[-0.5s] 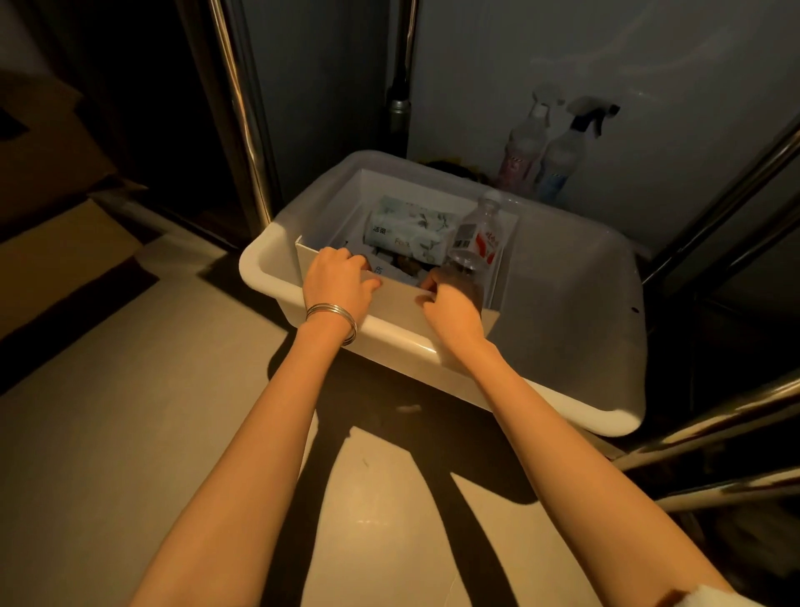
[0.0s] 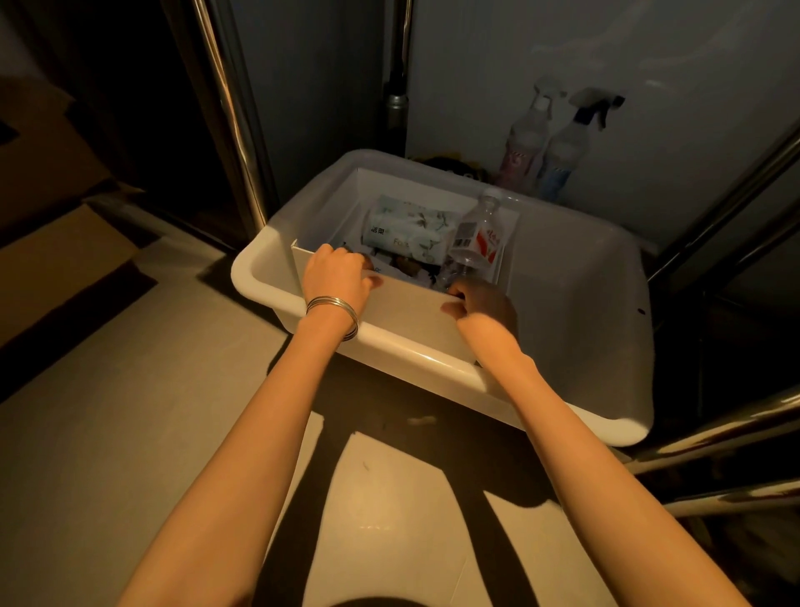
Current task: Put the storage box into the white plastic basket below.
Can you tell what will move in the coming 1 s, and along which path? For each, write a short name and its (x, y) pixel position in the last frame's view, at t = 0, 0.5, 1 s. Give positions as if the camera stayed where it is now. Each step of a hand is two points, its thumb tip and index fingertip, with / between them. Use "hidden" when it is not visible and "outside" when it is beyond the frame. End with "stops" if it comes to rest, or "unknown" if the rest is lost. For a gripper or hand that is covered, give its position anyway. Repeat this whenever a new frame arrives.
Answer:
white storage box with a bottle and other items: (406, 265) (415, 252) (413, 249)
left hand: (378, 268)/(360, 263) (387, 248)/(373, 246) (387, 252)/(375, 246)
right hand: (449, 301)/(448, 296) (449, 281)/(454, 277) (446, 285)/(452, 276)

